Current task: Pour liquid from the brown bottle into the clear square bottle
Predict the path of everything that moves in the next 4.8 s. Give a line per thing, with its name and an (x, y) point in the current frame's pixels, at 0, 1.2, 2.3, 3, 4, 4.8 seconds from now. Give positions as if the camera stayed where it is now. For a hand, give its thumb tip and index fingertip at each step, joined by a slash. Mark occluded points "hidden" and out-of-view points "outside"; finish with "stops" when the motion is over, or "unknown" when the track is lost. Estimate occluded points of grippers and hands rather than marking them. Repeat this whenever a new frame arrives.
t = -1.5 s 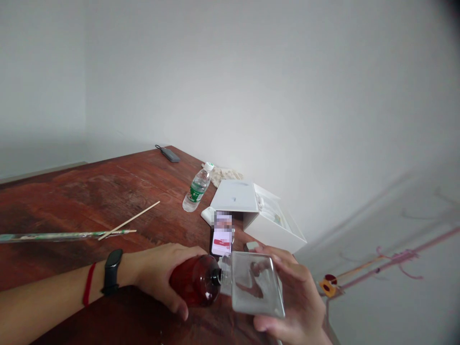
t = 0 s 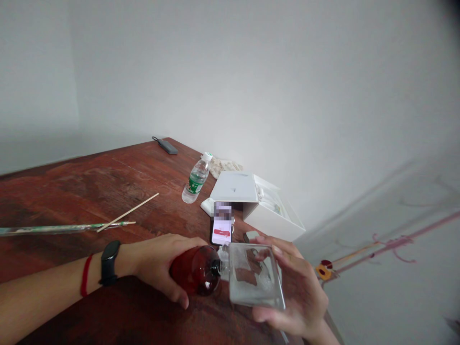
brown bottle: (195, 270) (195, 268) (195, 264) (190, 263) hidden (177, 261)
clear square bottle: (253, 275) (251, 271) (239, 253) (223, 243) (215, 236) (195, 231)
left hand: (188, 325)/(211, 264) (191, 321)/(211, 259) (181, 315)/(203, 257) (175, 315)/(200, 251) unknown
right hand: (256, 322)/(275, 251) (256, 315)/(273, 247) (243, 282)/(254, 227) (225, 276)/(231, 215) (213, 263)/(219, 207) (191, 256)/(191, 201)

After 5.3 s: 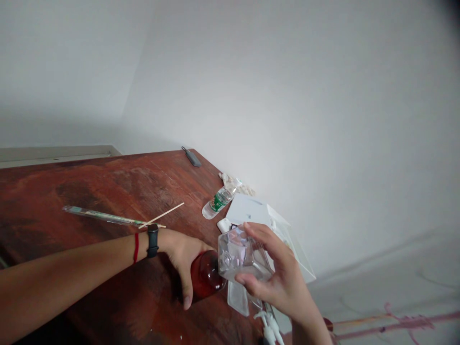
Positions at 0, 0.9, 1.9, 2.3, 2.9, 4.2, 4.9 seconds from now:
brown bottle: (207, 275) (208, 275) (203, 270) (203, 266) (208, 244) (201, 210) (182, 185)
clear square bottle: (243, 255) (247, 260) (241, 283) (235, 287) (213, 290) (200, 297) (200, 297)
left hand: (185, 325)/(216, 288) (182, 328)/(217, 290) (190, 316)/(215, 270) (190, 314)/(213, 267) (198, 265)/(215, 237) (209, 222)/(202, 206) (193, 194)/(182, 180)
right hand: (236, 275)/(241, 227) (247, 283)/(258, 239) (222, 305)/(251, 265) (216, 305)/(244, 264) (192, 316)/(221, 290) (183, 335)/(205, 292) (183, 335)/(203, 291)

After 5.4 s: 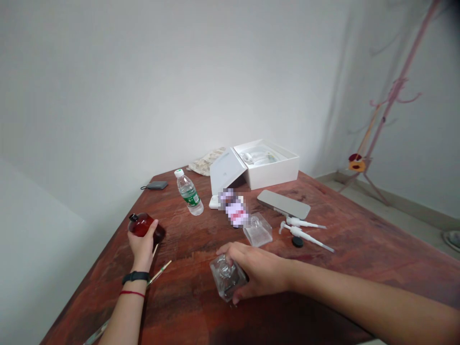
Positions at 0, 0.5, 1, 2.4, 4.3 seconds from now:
brown bottle: (146, 228) (161, 223) (163, 224) (172, 224) (226, 289)
left hand: (151, 220)/(143, 220) (171, 218)/(157, 215) (166, 218)/(158, 215) (183, 222)/(172, 215) (227, 291)/(227, 244)
right hand: (237, 310)/(227, 272) (238, 311)/(227, 273) (237, 311)/(227, 273) (237, 315)/(228, 269) (234, 307)/(221, 283)

